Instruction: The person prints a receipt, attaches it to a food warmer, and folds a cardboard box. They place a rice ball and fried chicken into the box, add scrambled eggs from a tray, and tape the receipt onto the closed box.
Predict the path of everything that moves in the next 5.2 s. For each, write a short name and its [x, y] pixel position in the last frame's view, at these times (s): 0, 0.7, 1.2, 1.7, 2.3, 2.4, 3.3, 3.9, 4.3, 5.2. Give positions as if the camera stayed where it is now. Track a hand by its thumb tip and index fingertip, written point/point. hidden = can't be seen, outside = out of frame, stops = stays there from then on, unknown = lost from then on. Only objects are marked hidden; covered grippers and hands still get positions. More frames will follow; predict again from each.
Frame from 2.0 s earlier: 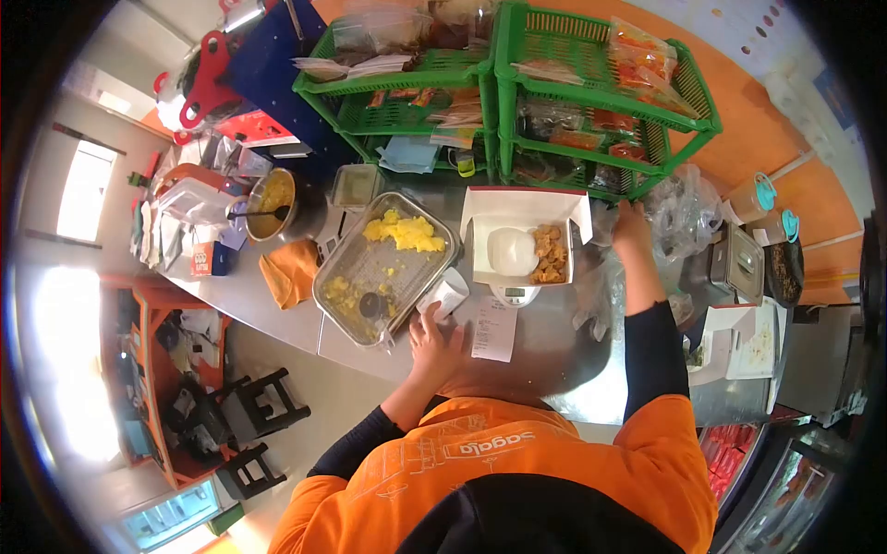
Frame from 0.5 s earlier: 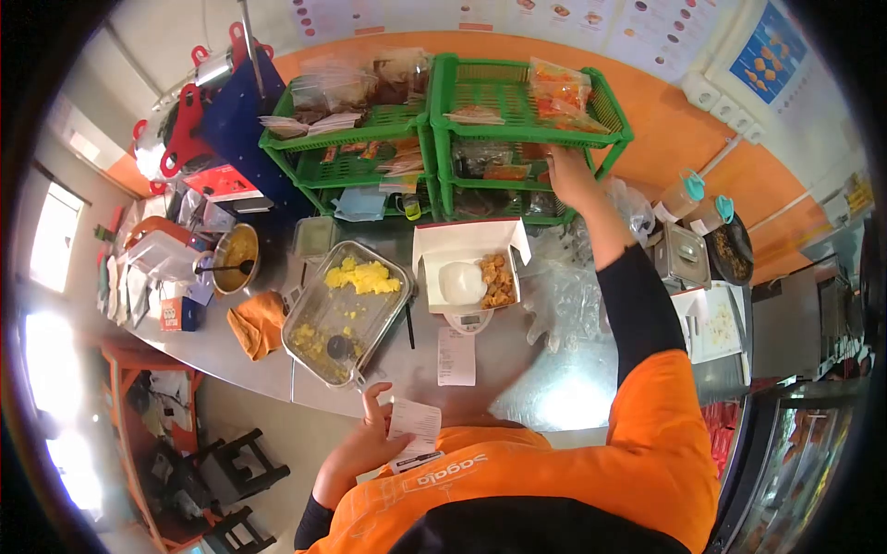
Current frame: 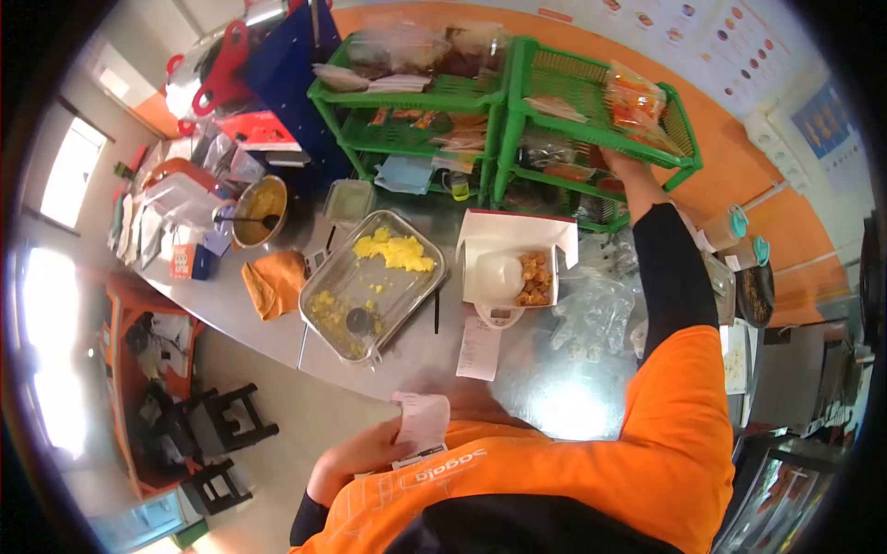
long receipt with QR code: [420, 427] [375, 400] [318, 449] [266, 359] [286, 306] [295, 276] [295, 252] [311, 297] [314, 297] [324, 272]
metal tray of scrambled eggs: [373, 285] [373, 285] [373, 285] [373, 285] [373, 285] [373, 285] [374, 283] [391, 288] stops
clear plastic wrap: [371, 288] [371, 288] [371, 288] [371, 288] [355, 290] [362, 278] [379, 265] [386, 271] [386, 266] [389, 264]
metal measuring scoop: [360, 323] [360, 323] [360, 323] [360, 323] [360, 323] [360, 323] [365, 264] [371, 253] [371, 245] [387, 251]
orange sauce packet: [611, 183] [537, 274] [486, 260] hidden hidden hidden hidden hidden hidden hidden
left hand: [413, 446]/[422, 418] [355, 393]/[364, 362] [303, 450]/[298, 426] [291, 375]/[281, 352] [319, 337]/[307, 313] [312, 307]/[307, 295] [320, 288]/[309, 263] [336, 318]/[323, 300] [328, 312]/[323, 300] [332, 310]/[332, 302]
right hand: [597, 124]/[606, 108] [558, 257]/[559, 248] [502, 276]/[499, 261] [364, 382]/[372, 370] [310, 312]/[310, 318] [309, 286]/[311, 291] [366, 310]/[373, 286] [380, 307]/[382, 265] [379, 296]/[379, 257] [398, 283]/[391, 246]

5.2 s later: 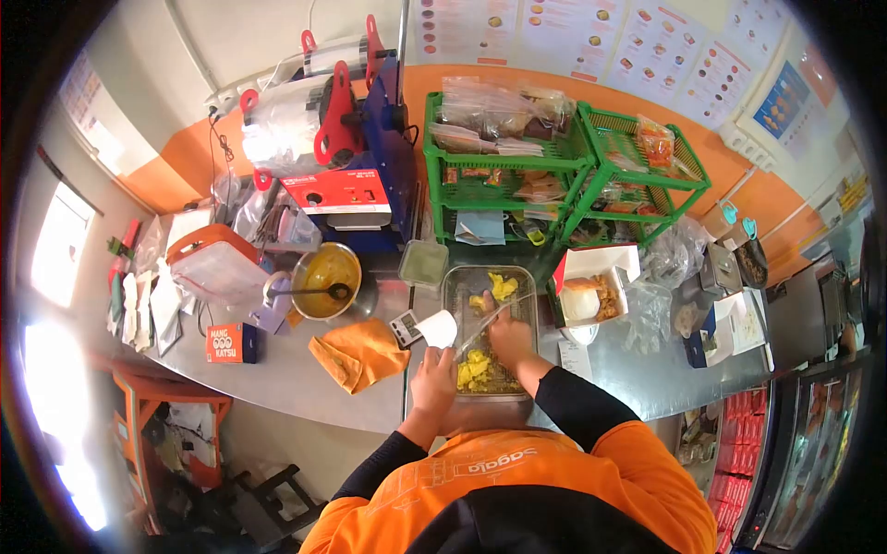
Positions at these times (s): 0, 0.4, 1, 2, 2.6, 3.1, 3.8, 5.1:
long receipt with QR code: [437, 330] [439, 334] [430, 343] [425, 346] [419, 385] [419, 391] [416, 399] [385, 405]
metal tray of scrambled eggs: [489, 330] [499, 353] [491, 354] [491, 354] [484, 357] [489, 362] stops
clear plastic wrap: [485, 312] [495, 325] [488, 331] [485, 333] [477, 338] [482, 342] stops
metal measuring scoop: [482, 301] [498, 315] [483, 332] [486, 345] [468, 396] [460, 400] [465, 395] [516, 382]
left hand: [453, 364]/[451, 356] [450, 367]/[446, 361] [445, 373]/[443, 368] [447, 377]/[441, 372] [437, 419]/[428, 405] [442, 420]/[435, 410] [454, 429]/[438, 417] [409, 418]/[402, 414]
right hand: [499, 327]/[490, 294] [515, 348]/[508, 325] [515, 370]/[500, 346] [511, 371]/[501, 351] [486, 424]/[481, 408] [484, 405]/[476, 402] [491, 415]/[482, 398] [556, 382]/[540, 381]

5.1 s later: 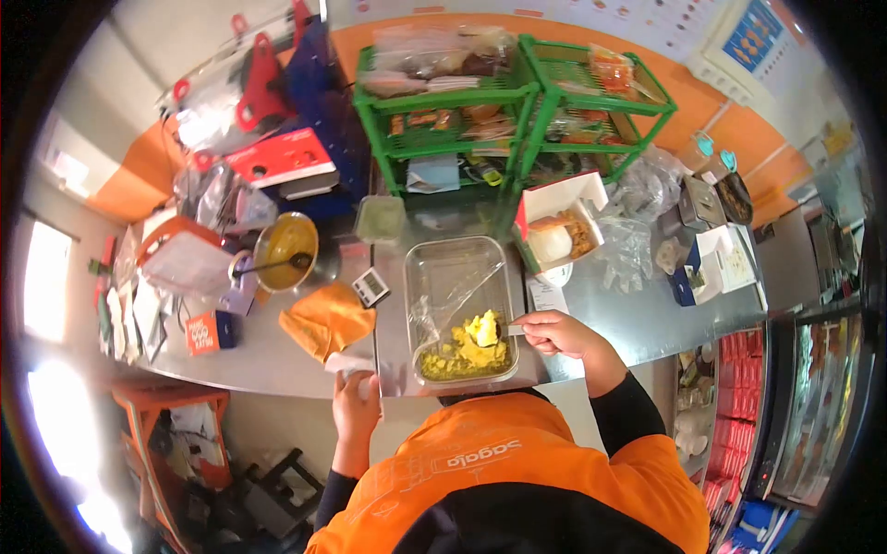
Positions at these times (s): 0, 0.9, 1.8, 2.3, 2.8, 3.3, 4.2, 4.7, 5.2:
long receipt with QR code: [351, 368] [364, 332] [382, 350] [374, 354] [343, 349] [338, 344] [308, 427] [445, 385] [572, 372]
metal measuring scoop: [484, 330] [546, 242] [454, 340] [450, 347] [543, 236] [554, 239] [493, 320] [459, 362] [459, 362]
left hand: [376, 379]/[370, 376] [378, 340]/[374, 337] [422, 384]/[405, 367] [412, 379]/[397, 370] [357, 355]/[356, 354] [359, 358]/[359, 356] [343, 433]/[338, 425] [467, 395]/[466, 381] [593, 392]/[588, 379]
right hand: [526, 327]/[510, 327] [563, 284]/[561, 251] [475, 362]/[465, 345] [484, 344]/[472, 347] [565, 273]/[558, 247] [573, 277]/[566, 251] [505, 362]/[500, 341] [656, 334]/[651, 342] [653, 185]/[645, 173]

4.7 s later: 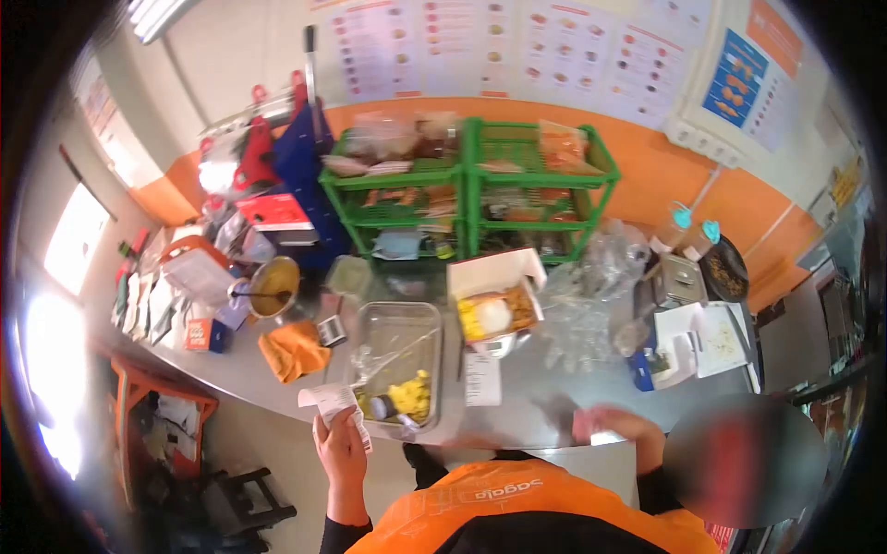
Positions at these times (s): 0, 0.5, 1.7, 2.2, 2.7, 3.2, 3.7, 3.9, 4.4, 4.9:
red cardboard meal box: [496, 302] [496, 302] [496, 302] [496, 302] [496, 302] [493, 301] [524, 312] [568, 342] [579, 347] [579, 347]
long receipt with QR code: [335, 409] [462, 434] [455, 442] [441, 438] [444, 446] [465, 418] [478, 433] [487, 436] [481, 452] [469, 472]
clear packet of green garnish: hidden hidden [625, 257] [566, 311] [488, 300] [571, 344] stops
left hand: [352, 423]/[355, 411] [483, 457]/[481, 444] [468, 448]/[465, 436] [465, 456]/[462, 442] [470, 461]/[466, 449] [476, 429]/[478, 419] [488, 441]/[491, 432] [494, 444]/[496, 429] [487, 458]/[467, 434] [485, 485]/[445, 454]
right hand: [586, 415]/[582, 423] [593, 261]/[587, 248] [626, 266]/[624, 266] [581, 284]/[585, 283] [503, 299]/[506, 291] [522, 281]/[519, 274] [567, 296]/[555, 302] [603, 318]/[598, 321] [551, 388]/[547, 375] [457, 349]/[452, 347]

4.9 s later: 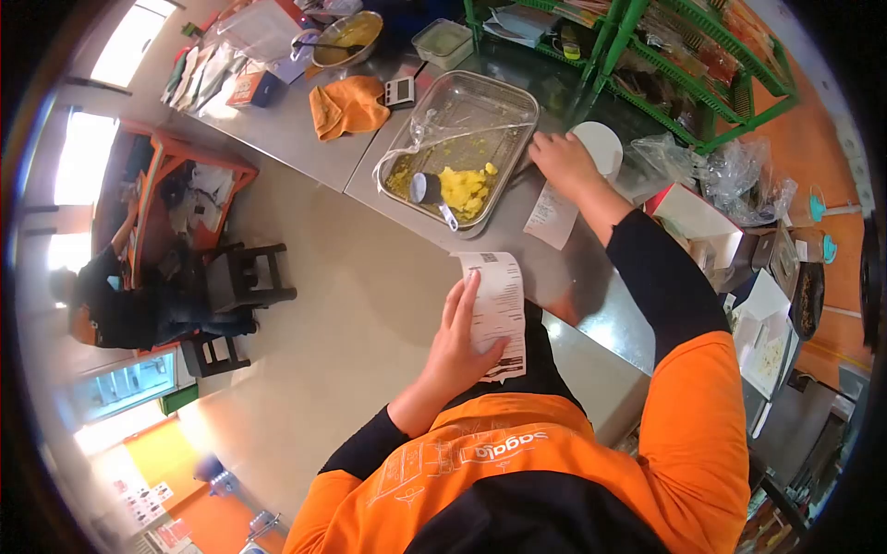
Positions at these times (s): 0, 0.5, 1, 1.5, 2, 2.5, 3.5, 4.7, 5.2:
long receipt with QR code: [495, 313] [531, 379] [601, 293] [596, 275] stops
black pen: [523, 169] [600, 308] [619, 302] [630, 308] [612, 298] [617, 302] [625, 318] [618, 324] [621, 328]
left hand: [503, 341]/[477, 274] [527, 384]/[581, 344] [590, 280]/[600, 255] [586, 304]/[593, 262] [587, 300]/[593, 262] [588, 303]/[593, 262] stops
right hand: [545, 160]/[540, 155] [591, 335]/[587, 323] [608, 306]/[621, 303] [619, 287]/[608, 294] [592, 286]/[595, 286] [598, 288]/[601, 286] [603, 299]/[605, 297] stops

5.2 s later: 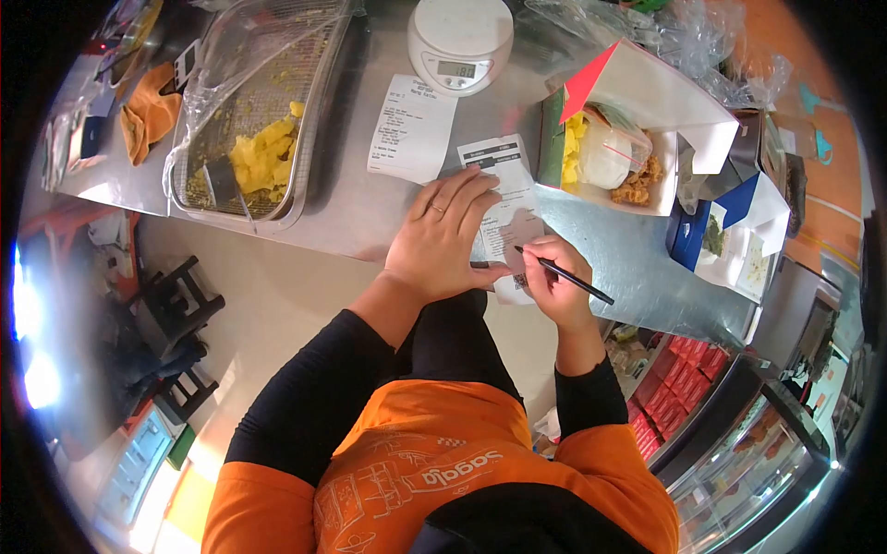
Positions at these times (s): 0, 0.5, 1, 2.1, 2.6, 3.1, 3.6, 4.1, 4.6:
red cardboard meal box: [629, 140] [629, 140] [629, 140] [629, 140] [625, 157] [639, 163] [645, 164] [642, 159] [708, 110]
long receipt with QR code: [504, 217] [504, 217] [504, 217] [500, 178] [491, 178] [491, 178] [491, 178] [491, 178] [500, 221]
black pen: [565, 276] [565, 271] [554, 244] [663, 247] [662, 256] [662, 256] [662, 256] [662, 256] hidden
left hand: [497, 265]/[495, 199] [498, 266]/[494, 199] [497, 268]/[495, 199] [506, 179]/[516, 137] [586, 123]/[551, 74] [602, 152]/[564, 114] [590, 212]/[642, 178] [606, 202]/[651, 112] [644, 200]/[664, 8]
right hand: [525, 253]/[528, 249] [528, 249]/[531, 246] [526, 256]/[526, 255] [689, 228]/[696, 217] [684, 158]/[660, 146] [677, 181]/[684, 145] [649, 229]/[657, 163] [650, 215]/[658, 147] [536, 223]/[556, 187]

